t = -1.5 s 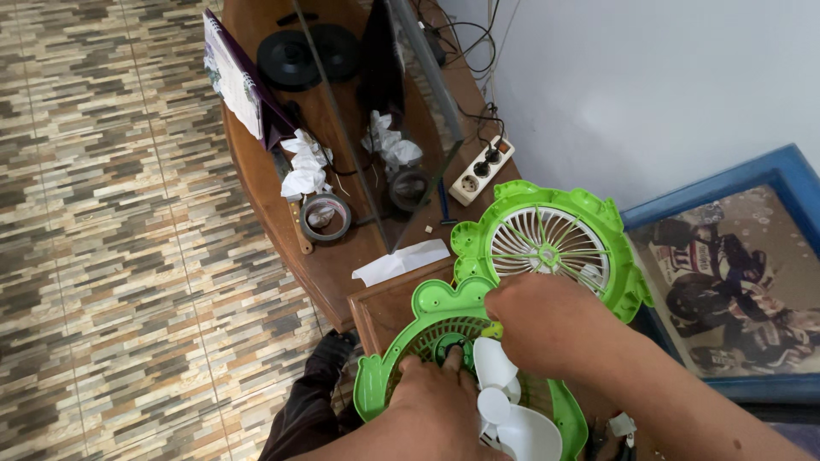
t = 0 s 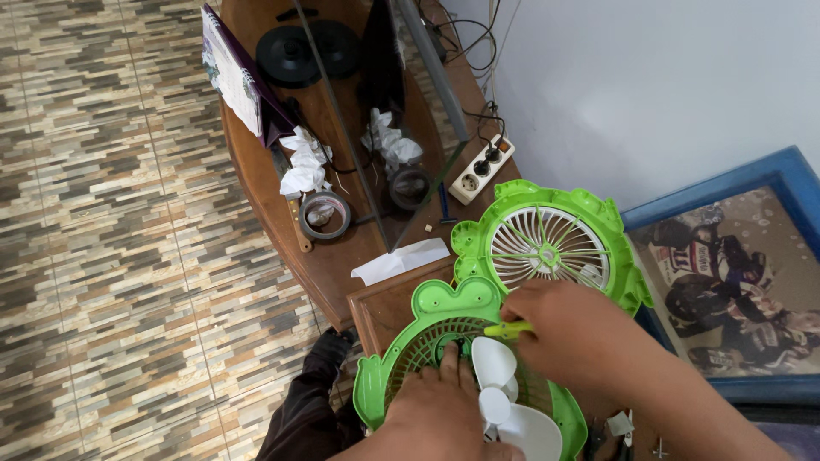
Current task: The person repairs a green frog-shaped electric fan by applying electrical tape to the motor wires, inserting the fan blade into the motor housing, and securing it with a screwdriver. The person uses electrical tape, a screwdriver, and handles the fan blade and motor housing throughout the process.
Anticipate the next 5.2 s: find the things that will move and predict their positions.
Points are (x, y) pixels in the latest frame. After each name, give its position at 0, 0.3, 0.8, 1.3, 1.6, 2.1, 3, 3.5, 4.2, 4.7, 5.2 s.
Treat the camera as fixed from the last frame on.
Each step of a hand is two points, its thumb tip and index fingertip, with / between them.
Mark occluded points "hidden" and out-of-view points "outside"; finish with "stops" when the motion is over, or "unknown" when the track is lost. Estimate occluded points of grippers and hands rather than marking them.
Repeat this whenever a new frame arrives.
yellow-green screwdriver: (505, 330) (576, 347) (575, 435) hidden hidden hidden hidden hidden hidden hidden hidden
green frog-shaped fan housing with green grille: (461, 378) (465, 387) (455, 398) (457, 389) (458, 398) (456, 394) (471, 397) stops
white fan blade with motor: (497, 407) (497, 407) (497, 407) (497, 407) (475, 419) (461, 434) (479, 426) (481, 428) stops
left hand: (511, 458)/(456, 359) (441, 422)/(431, 403) (375, 387)/(349, 319) (365, 367)/(378, 334) (374, 353)/(388, 332) (438, 404)/(441, 364) (460, 401)/(444, 371) (463, 413)/(443, 387) (465, 414)/(455, 390) stops
right hand: (514, 342)/(509, 319) (616, 377)/(606, 344) outside/(588, 460) (553, 441)/(567, 438) (501, 391)/(500, 366) (485, 369)/(465, 353) (481, 373)/(477, 357) (489, 373)/(472, 357) (489, 370)/(471, 356) (488, 372)/(473, 356) (494, 374)/(473, 354)

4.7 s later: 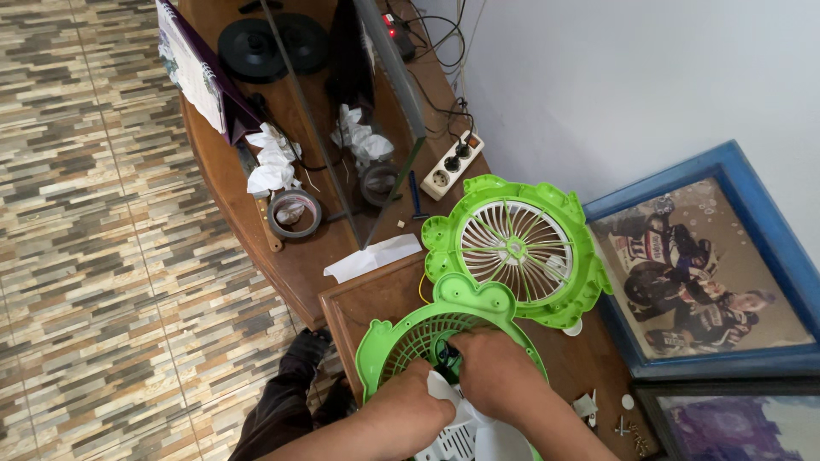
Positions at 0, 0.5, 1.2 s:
left hand: (446, 409)/(434, 381) (446, 412)/(433, 385) (448, 394)/(436, 359)

